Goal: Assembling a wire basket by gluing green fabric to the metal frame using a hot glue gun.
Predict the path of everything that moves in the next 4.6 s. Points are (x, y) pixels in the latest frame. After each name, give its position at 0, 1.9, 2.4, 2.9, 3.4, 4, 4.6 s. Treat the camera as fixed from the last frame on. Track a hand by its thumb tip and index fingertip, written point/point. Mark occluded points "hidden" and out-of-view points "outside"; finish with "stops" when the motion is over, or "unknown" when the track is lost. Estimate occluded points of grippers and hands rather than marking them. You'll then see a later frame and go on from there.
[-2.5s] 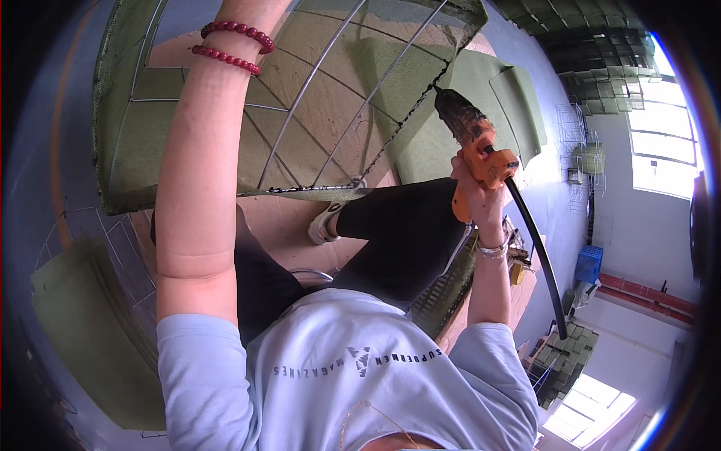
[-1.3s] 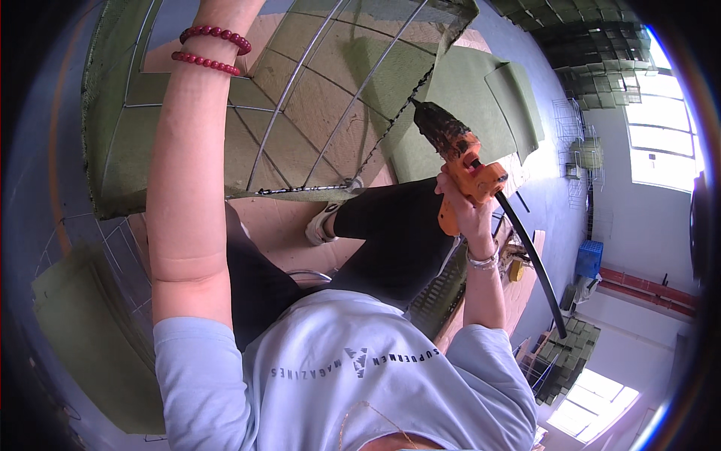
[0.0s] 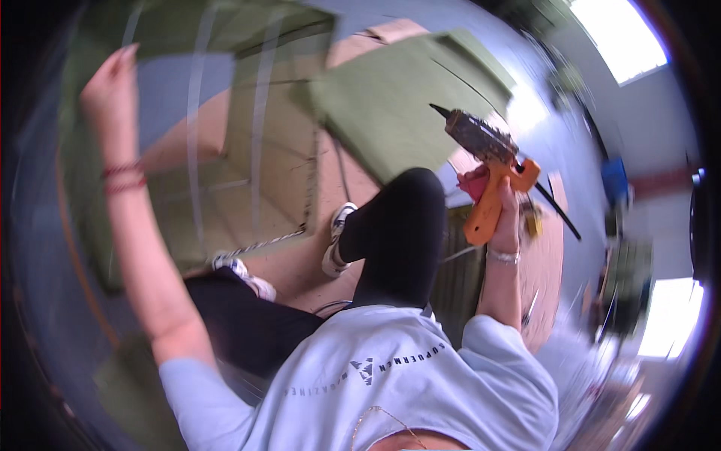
orange hot glue gun: (498, 161) (513, 242) stops
wire basket with green fabric: (203, 135) (232, 117) (232, 117) (232, 117) (232, 117) (232, 117) (232, 109)
left hand: (130, 49)/(127, 50) outside unknown
right hand: (504, 178)/(484, 160) (453, 392)/(444, 389) (467, 376)/(458, 381) (546, 260)/(548, 248) (345, 237)/(301, 241) (290, 193)/(273, 155) (241, 184)/(244, 177)

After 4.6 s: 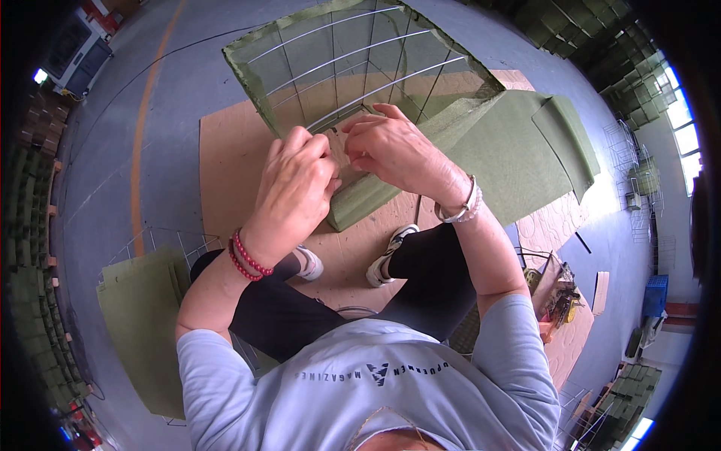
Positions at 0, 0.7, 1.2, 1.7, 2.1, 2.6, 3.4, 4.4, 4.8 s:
wire basket with green fabric: (358, 99) (358, 104) (360, 103) (355, 102) (358, 99) (355, 97) (355, 105) (344, 111) (345, 106)
left hand: (332, 183)/(329, 177) (331, 186)/(324, 184) (332, 190)/(330, 181) (307, 204)/(312, 189) (327, 216)/(324, 200) (282, 187)/(282, 147) (333, 222)/(327, 156) (288, 190)/(286, 179) (344, 183)/(349, 162)
right hand: (354, 162)/(360, 158) (407, 188)/(395, 168) (369, 209)/(352, 186) (347, 214)/(342, 197) (352, 219)/(348, 204) (331, 222)/(338, 192) (385, 174)/(380, 135) (291, 193)/(338, 183) (380, 183)/(382, 155)

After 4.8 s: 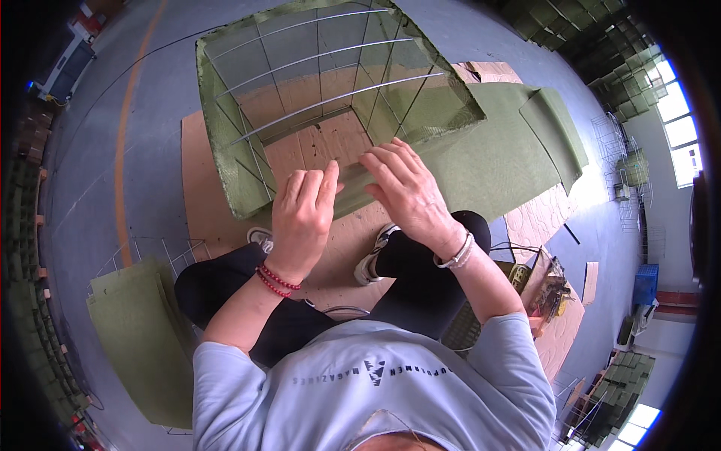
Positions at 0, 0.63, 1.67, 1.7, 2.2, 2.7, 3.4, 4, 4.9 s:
left hand: (329, 188)/(333, 167) (377, 175)/(374, 152) (344, 172)/(336, 172) (344, 173)/(335, 172) (343, 165)/(329, 173) (344, 156)/(317, 192) (386, 169)/(379, 133) (385, 176)/(371, 156) (385, 178)/(373, 154)
right hand: (366, 188)/(368, 159) (419, 155)/(430, 126) (426, 148)/(426, 134) (428, 149)/(425, 136) (428, 160)/(421, 124) (357, 210)/(368, 121) (427, 145)/(430, 123) (414, 151)/(405, 123) (412, 150)/(401, 119)

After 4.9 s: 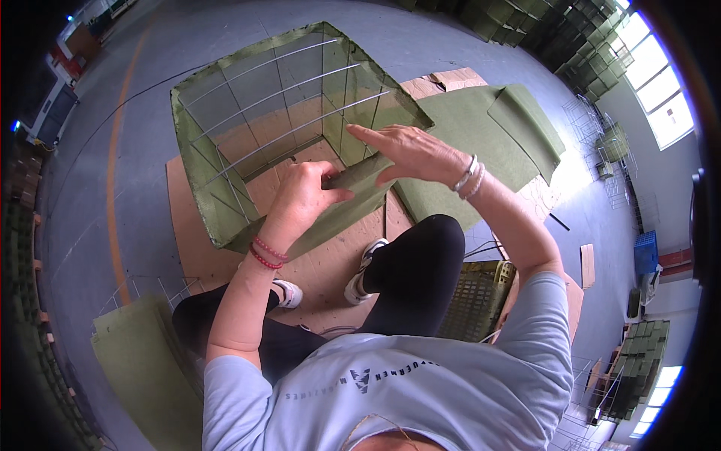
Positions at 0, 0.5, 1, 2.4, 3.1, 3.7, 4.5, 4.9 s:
left hand: (349, 197)/(336, 176) (326, 193)/(314, 149) (307, 195)/(302, 189) (293, 205)/(288, 205) (304, 200)/(296, 185) (326, 194)/(317, 182) (322, 190)/(315, 187) (303, 201)/(295, 192)
right hand: (370, 167)/(356, 141) (350, 197)/(328, 156) (331, 190)/(321, 161) (320, 200)/(314, 186) (358, 170)/(353, 148) (353, 179)/(352, 149) (334, 195)/(331, 181) (366, 168)/(362, 151)

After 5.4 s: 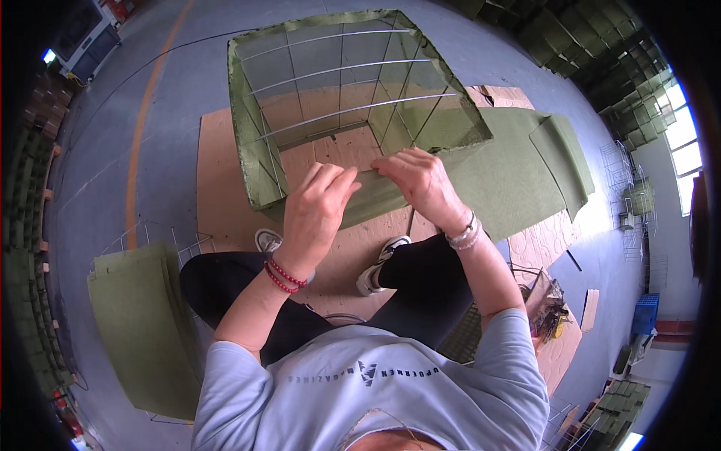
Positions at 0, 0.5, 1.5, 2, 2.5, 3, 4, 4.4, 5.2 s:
wire basket with green fabric: (349, 115) (343, 118) (365, 110) (383, 123) (382, 126) (377, 129) (382, 122) (379, 123) (376, 115)
left hand: (354, 182)/(352, 173) (325, 194)/(317, 184) (324, 186)/(325, 164) (429, 210)/(420, 201) (379, 187)/(390, 179) (389, 179)/(381, 177) (387, 190)/(395, 183) (366, 177)/(375, 164) (363, 193)/(360, 186)
right hand: (383, 177)/(379, 163) (371, 184)/(373, 170) (338, 205)/(350, 196) (435, 223)/(440, 208) (415, 208)/(415, 203) (399, 191)/(393, 184) (405, 212)/(403, 199) (414, 213)/(409, 191) (425, 211)/(393, 173)

